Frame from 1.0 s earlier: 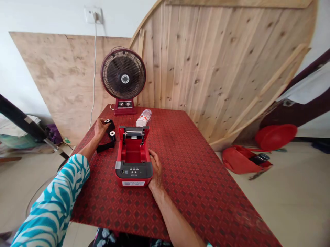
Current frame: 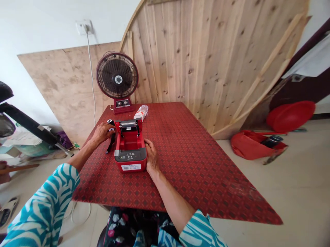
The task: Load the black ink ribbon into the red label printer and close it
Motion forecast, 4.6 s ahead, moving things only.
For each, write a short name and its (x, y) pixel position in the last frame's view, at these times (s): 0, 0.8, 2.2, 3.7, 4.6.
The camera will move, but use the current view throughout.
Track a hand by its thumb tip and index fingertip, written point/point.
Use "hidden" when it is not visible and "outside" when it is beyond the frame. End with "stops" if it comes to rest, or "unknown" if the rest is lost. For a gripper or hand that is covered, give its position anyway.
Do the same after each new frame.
black ribbon roll with white core: (112, 133) (121, 145) (124, 143) (130, 157) (122, 148)
left hand: (114, 131)/(116, 130) (113, 144)/(111, 143) (118, 142)/(122, 137) (127, 148)/(123, 138) (122, 152)/(121, 146)
right hand: (146, 144)/(143, 140) (145, 145)/(141, 140) (145, 145)/(141, 140) (127, 156)/(124, 147) (127, 154)/(120, 142)

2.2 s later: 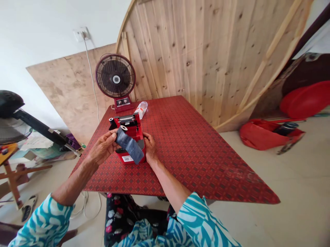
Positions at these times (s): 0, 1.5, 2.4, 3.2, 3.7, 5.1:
black ribbon roll with white core: (122, 135) (129, 144) (121, 136) (131, 140) (129, 138) (130, 143)
left hand: (117, 135)/(122, 131) (124, 138)/(122, 132) (120, 142)/(120, 138) (131, 142)/(134, 134) (128, 138)/(128, 135) (127, 155)/(129, 153)
right hand: (145, 138)/(142, 134) (126, 146)/(124, 139) (123, 143)/(118, 134) (149, 136)/(146, 133) (150, 136)/(146, 133) (140, 113)/(136, 113)

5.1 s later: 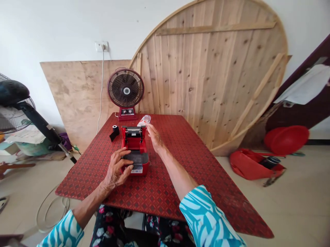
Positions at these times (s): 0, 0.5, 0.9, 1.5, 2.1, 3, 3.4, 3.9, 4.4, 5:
black ribbon roll with white core: (135, 153) hidden hidden hidden hidden hidden (133, 145) (133, 145) (143, 147) (139, 148)
left hand: (131, 165)/(132, 163) (130, 165)/(132, 164) (124, 146)/(121, 140) (125, 149)/(123, 140) (124, 149)/(123, 140) (124, 155)/(126, 142) (123, 155)/(124, 142) (123, 148)/(123, 147) (140, 148)/(138, 148) (134, 146)/(137, 144)
right hand: (148, 126)/(143, 124) (146, 147)/(145, 145) (146, 148)/(146, 142) (145, 149)/(146, 141) (146, 148)/(146, 141) (149, 149)/(147, 146) (149, 149)/(147, 146) (148, 149)/(145, 145) stops

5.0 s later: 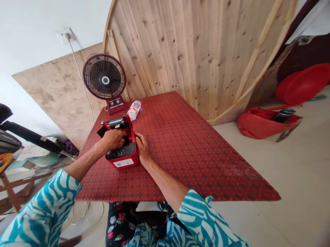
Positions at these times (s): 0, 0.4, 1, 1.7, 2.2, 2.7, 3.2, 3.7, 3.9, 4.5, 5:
black ribbon roll with white core: (125, 141) (126, 140) (99, 133) (94, 143) (89, 144) stops
black ribbon roll with white core: (102, 131) (102, 131) (102, 131) (102, 131) (98, 128) (94, 124) (98, 153) (99, 156) (96, 154) (108, 130) (112, 129)
left hand: (122, 140)/(126, 137) (123, 140)/(127, 135) (105, 138)/(107, 131) (103, 141)/(100, 137) unknown

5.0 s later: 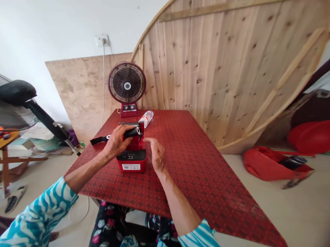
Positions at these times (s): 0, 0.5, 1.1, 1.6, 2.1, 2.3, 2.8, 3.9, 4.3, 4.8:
black ribbon roll with white core: (133, 132) (136, 135) (133, 135) (123, 134) (127, 137) (131, 140) (133, 144) (131, 150) stops
left hand: (130, 137)/(134, 129) (132, 147)/(140, 143) (135, 146)/(134, 134) (125, 136)/(123, 134) (126, 142)/(125, 134) (129, 146)/(132, 139) (129, 149)/(134, 145) (127, 158)/(130, 155) (129, 165)/(130, 158) (126, 165)/(129, 165)
right hand: (151, 141)/(143, 140) (138, 138)/(136, 133) (136, 139)/(135, 131) (130, 146)/(123, 133) (151, 142)/(147, 135) (154, 145)/(150, 140) (152, 149)/(147, 145) (147, 127)/(144, 123) stops

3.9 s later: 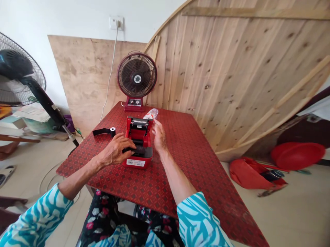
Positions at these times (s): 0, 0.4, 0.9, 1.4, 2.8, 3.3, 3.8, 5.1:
black ribbon roll with white core: (137, 145) (138, 145) (139, 147) hidden hidden hidden (138, 148) (139, 137)
left hand: (133, 153)/(136, 150) (135, 160)/(136, 153) (132, 160)/(135, 160) (129, 162)/(133, 161) (125, 146)/(128, 134) (125, 146)/(127, 135) (126, 147)/(128, 134) (134, 139)/(139, 138)
right hand: (156, 124)/(152, 120) (156, 124)/(152, 121) (156, 123)/(152, 121) (156, 131)/(150, 136) (155, 143)/(153, 136) (153, 142)/(150, 140) (153, 143)/(150, 140) (151, 141)/(148, 136)

